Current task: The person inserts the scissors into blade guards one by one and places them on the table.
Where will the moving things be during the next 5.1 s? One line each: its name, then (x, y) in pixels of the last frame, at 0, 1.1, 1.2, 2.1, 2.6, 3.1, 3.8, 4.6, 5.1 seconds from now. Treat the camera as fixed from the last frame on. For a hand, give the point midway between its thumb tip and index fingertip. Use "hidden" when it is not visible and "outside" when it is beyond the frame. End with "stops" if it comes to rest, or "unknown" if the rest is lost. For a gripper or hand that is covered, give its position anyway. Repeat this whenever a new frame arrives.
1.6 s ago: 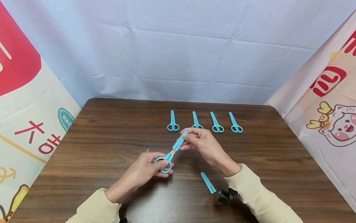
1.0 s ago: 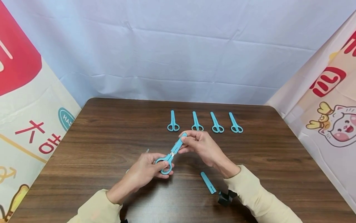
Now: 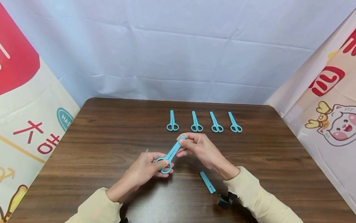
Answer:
light blue scissors: (169, 158) (148, 127) (148, 125) (154, 120) (159, 119) (158, 121) stops
light blue blade guard: (176, 147) (152, 116) (151, 115) (156, 114) (160, 115) stops
left hand: (175, 162) (153, 131) (154, 128) (160, 121) (161, 119) (159, 123) (151, 125) (136, 147) (134, 164)
right hand: (181, 142) (203, 152) (207, 153) (216, 167) (217, 169) (215, 168) (211, 171) (208, 175) (206, 176)

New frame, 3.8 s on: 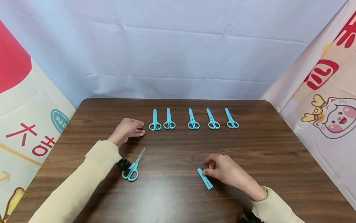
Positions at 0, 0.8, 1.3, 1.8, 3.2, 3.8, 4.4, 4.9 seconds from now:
light blue scissors: (135, 165) (135, 165) (135, 165) (134, 166) (130, 160) (137, 153) (152, 158) (158, 157)
light blue blade guard: (205, 179) (205, 179) (205, 178) (203, 174) (205, 164) (200, 147) (193, 137) (191, 132)
left hand: (147, 124) (132, 147) (131, 164) (136, 170) (130, 164) (141, 155) (153, 160) (159, 159)
right hand: (208, 168) (205, 172) (203, 173) (200, 170) (202, 159) (202, 142) (198, 130) (197, 125)

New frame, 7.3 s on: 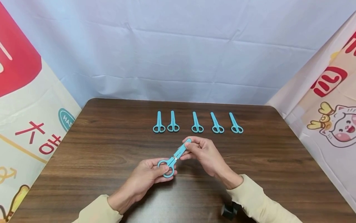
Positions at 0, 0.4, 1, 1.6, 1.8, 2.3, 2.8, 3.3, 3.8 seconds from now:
light blue scissors: (171, 162) (171, 160) (166, 153) (138, 134) (135, 128) (137, 123) (141, 122) stops
light blue blade guard: (182, 149) (180, 149) (174, 140) (142, 123) (138, 119) (140, 117) (143, 116) stops
left hand: (177, 164) (177, 163) (173, 156) (145, 137) (142, 132) (143, 125) (147, 123) (143, 124) (142, 123)
right hand: (187, 144) (185, 143) (188, 138) (210, 143) (217, 144) (230, 148) (231, 149) (229, 149) (229, 152)

